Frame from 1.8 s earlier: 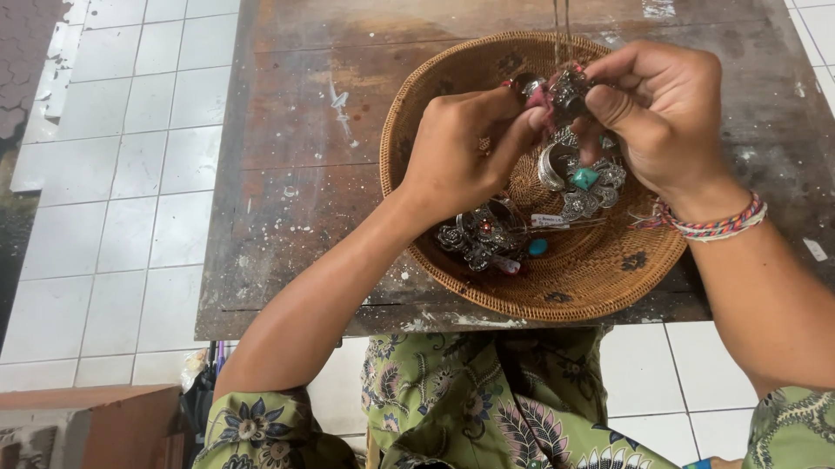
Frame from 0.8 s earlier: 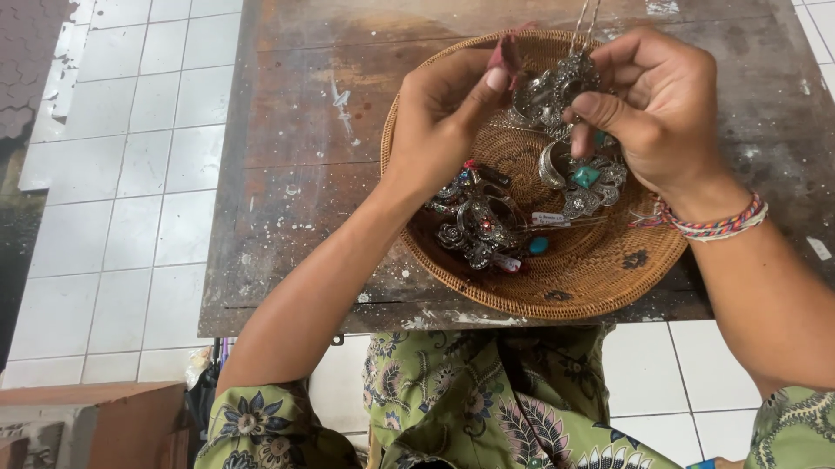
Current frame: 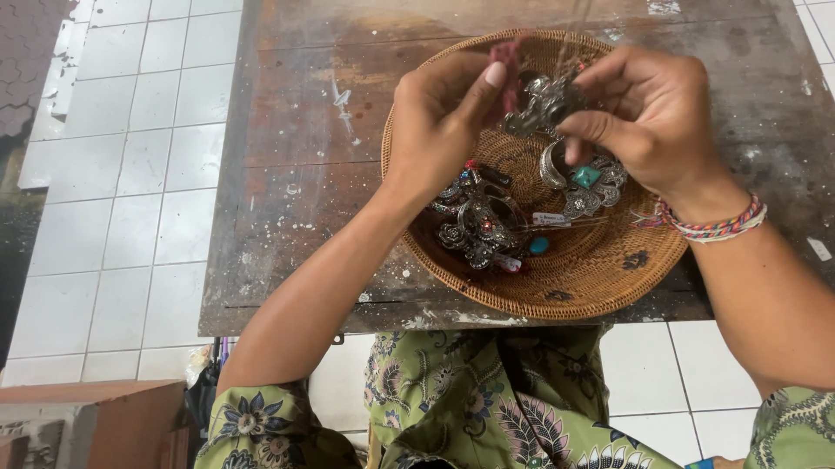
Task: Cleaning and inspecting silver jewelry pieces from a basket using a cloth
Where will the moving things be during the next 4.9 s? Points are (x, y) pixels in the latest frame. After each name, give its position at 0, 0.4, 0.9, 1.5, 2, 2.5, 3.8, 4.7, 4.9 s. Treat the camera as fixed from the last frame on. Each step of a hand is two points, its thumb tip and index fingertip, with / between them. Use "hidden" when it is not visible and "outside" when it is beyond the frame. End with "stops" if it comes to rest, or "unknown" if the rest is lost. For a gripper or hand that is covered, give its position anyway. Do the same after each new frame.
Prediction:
pink polishing cloth: (505, 68) (507, 87) (491, 76) (513, 106) (510, 89) (531, 107) (523, 100) (484, 61) (529, 111)
ornate silver two-prong hairpin: (551, 96) (530, 123) (535, 105) (522, 124) (530, 125) (531, 127) (533, 125) (529, 120) (536, 128)
left hand: (505, 78)/(514, 89) (498, 75)/(516, 76) (482, 66)/(501, 71) (507, 87)/(515, 100) (497, 70)/(503, 86) (529, 101)/(532, 107) (515, 91)/(520, 102) (476, 55)/(484, 72) (524, 96)/(532, 103)
right hand: (557, 123)/(577, 100) (546, 145)/(550, 121) (550, 119)/(559, 104) (540, 144)/(536, 124) (552, 139)/(556, 129) (553, 133)/(557, 119) (550, 130)/(555, 122) (548, 129)/(557, 122) (551, 122)/(558, 121)

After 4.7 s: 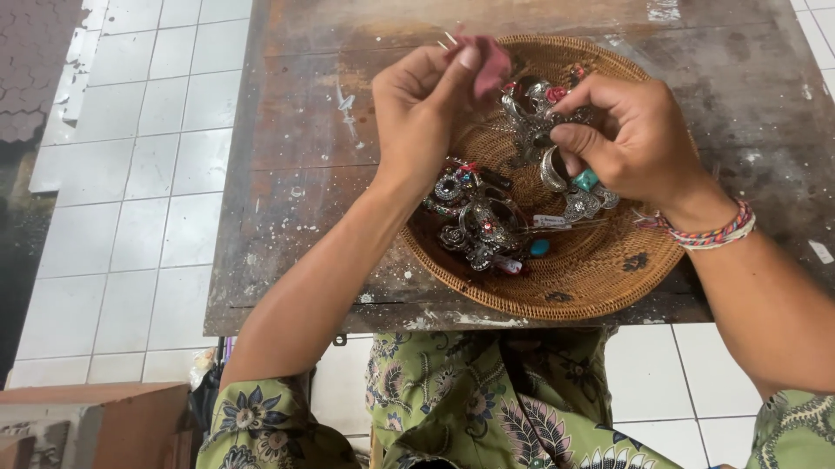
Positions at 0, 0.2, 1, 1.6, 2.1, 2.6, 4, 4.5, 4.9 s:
pink polishing cloth: (485, 68) (529, 117) (532, 120) (526, 104) (539, 110) (539, 113) (555, 109) stops
ornate silver two-prong hairpin: (530, 125) (537, 133) (559, 90) (563, 100) (568, 99) (564, 114) (583, 95) (581, 96) (578, 105)
left hand: (478, 62)/(485, 78) (525, 102)/(532, 109) (537, 110)/(539, 89) (538, 108)/(501, 109) (544, 117)/(535, 116) (540, 121)/(515, 128) (544, 119)/(530, 120) (545, 121)/(532, 128) (545, 120)/(532, 133)
right hand: (548, 134)/(557, 127) (551, 127)/(558, 126) (568, 101)/(581, 94) (568, 122)/(585, 105) (567, 116)/(585, 107) (556, 141)/(554, 118) (572, 113)/(580, 97) (580, 109)/(584, 100) (575, 117)/(577, 110)

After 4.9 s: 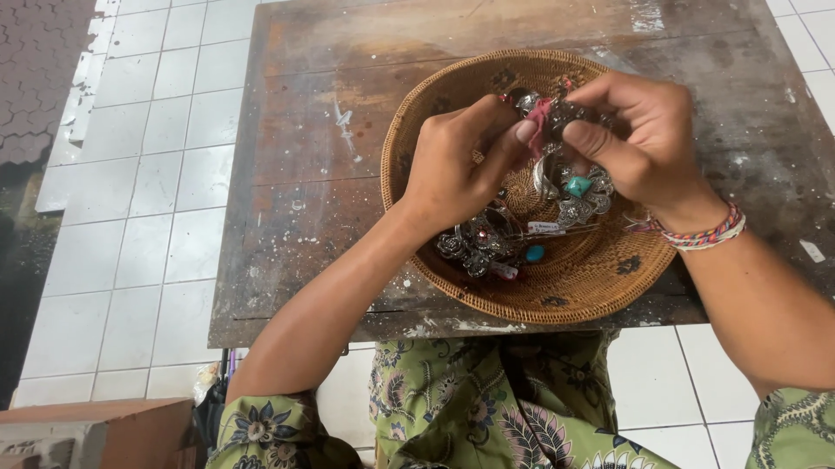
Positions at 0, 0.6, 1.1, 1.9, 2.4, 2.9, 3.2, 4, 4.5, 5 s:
pink polishing cloth: (538, 122) (518, 107) (485, 84) (471, 75) (474, 79) (447, 84) (444, 83) (423, 89) stops
ornate silver two-prong hairpin: (562, 115) (596, 51) (535, 60) (510, 75) (512, 80) (465, 100) stops
left hand: (531, 129)/(520, 142) (515, 114)/(505, 136) (480, 79)/(486, 98) (468, 79)/(466, 106) (466, 84)/(463, 113) (429, 60)/(452, 78) (425, 57)/(451, 75) (407, 53)/(418, 91) (412, 51)/(421, 91) (415, 53)/(417, 97)
right hand: (561, 126)/(563, 118) (617, 57)/(639, 46) (565, 63)/(582, 58) (534, 77)/(550, 58) (545, 75)/(565, 69) (493, 261)/(466, 216) (489, 229)/(473, 214) (459, 206)/(443, 192) (463, 208)/(446, 192) (470, 200)/(456, 186)

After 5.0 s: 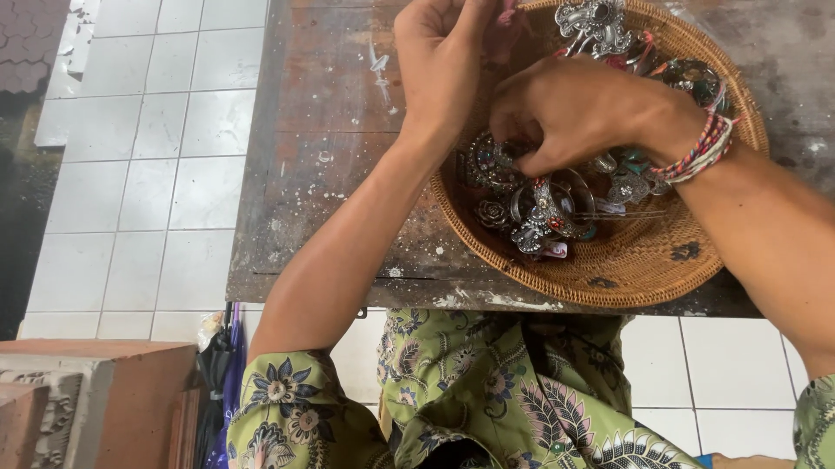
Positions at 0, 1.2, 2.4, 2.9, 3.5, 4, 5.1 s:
pink polishing cloth: (504, 26) (514, 20) (592, 23) (584, 19) outside outside (595, 31)
multicolored gemstone bracelet: (489, 159) (612, 22) outside outside (608, 20) hidden hidden
left hand: outside/(488, 36) outside (556, 20)/(560, 18) (572, 38)/(537, 46) outside (594, 74)/(596, 29) (571, 26)/(560, 53)
right hand: (521, 166)/(505, 149) outside/(689, 3) outside (591, 34)/outside (578, 52)/outside (571, 66)/(590, 14) (598, 24)/(593, 7)

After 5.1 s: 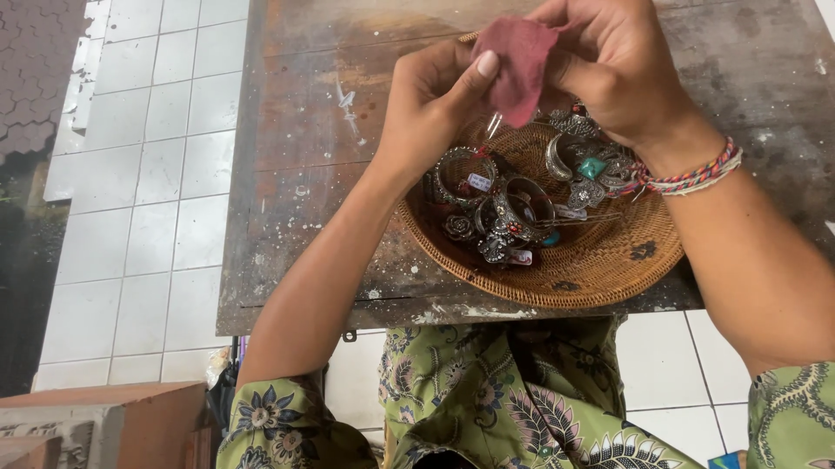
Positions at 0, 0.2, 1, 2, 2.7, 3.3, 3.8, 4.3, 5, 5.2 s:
pink polishing cloth: (517, 65) (515, 69) (502, 98) (503, 106) (513, 91) (507, 60) (507, 100) (515, 79) stops
multicolored gemstone bracelet: hidden hidden hidden (527, 70) (538, 51) (533, 24) (531, 31) (529, 38) (518, 33) (520, 34)
left hand: (493, 64)/(491, 85) (494, 74)/(497, 67) (499, 68)/(493, 84) (510, 91)/(499, 103) (507, 72)/(498, 97) (487, 57)/(495, 46) (512, 74)/(501, 103) (505, 71)/(502, 85) (496, 67)/(506, 62) (501, 64)/(509, 59)
right hand: (519, 58)/(516, 43) (524, 49)/(521, 34) (504, 87)/(486, 53) (525, 80)/(531, 64) (534, 62)/(551, 56) (550, 41)/(561, 28) (517, 79)/(526, 79) (538, 45)/(546, 37) (531, 74)/(527, 52) (530, 66)/(526, 61)

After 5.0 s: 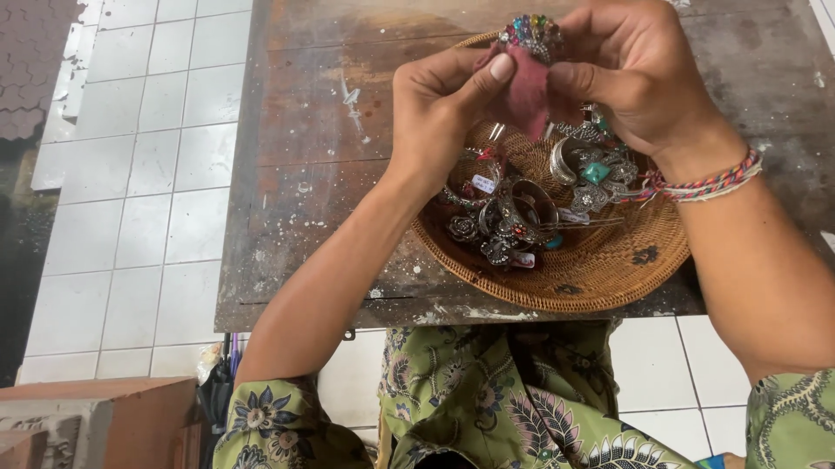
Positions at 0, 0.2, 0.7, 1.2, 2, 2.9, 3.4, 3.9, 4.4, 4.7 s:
pink polishing cloth: (526, 86) (532, 88) (526, 90) (513, 80) (516, 91) (517, 93) (514, 75) (517, 81) (508, 83) (506, 76)
multicolored gemstone bracelet: (532, 36) (535, 38) (546, 60) (539, 69) (535, 49) (535, 49) (538, 37) (536, 42) (532, 47) (533, 52)
left hand: (510, 70)/(520, 65) (515, 67)/(522, 62) (516, 64)/(529, 79) (512, 69)/(498, 59) (509, 64)/(516, 59) (515, 69)/(523, 70) (480, 47)/(508, 103) (509, 62)/(514, 55) (497, 47)/(517, 76) (517, 64)/(526, 80)
right hand: (545, 78)/(540, 56) (544, 70)/(539, 65) (541, 89)/(543, 97) (526, 93)/(530, 94) (541, 68)/(537, 74) (544, 63)/(540, 70) (548, 48)/(542, 54) (544, 54)/(540, 59) (540, 61)/(537, 64) (538, 67)/(538, 69)

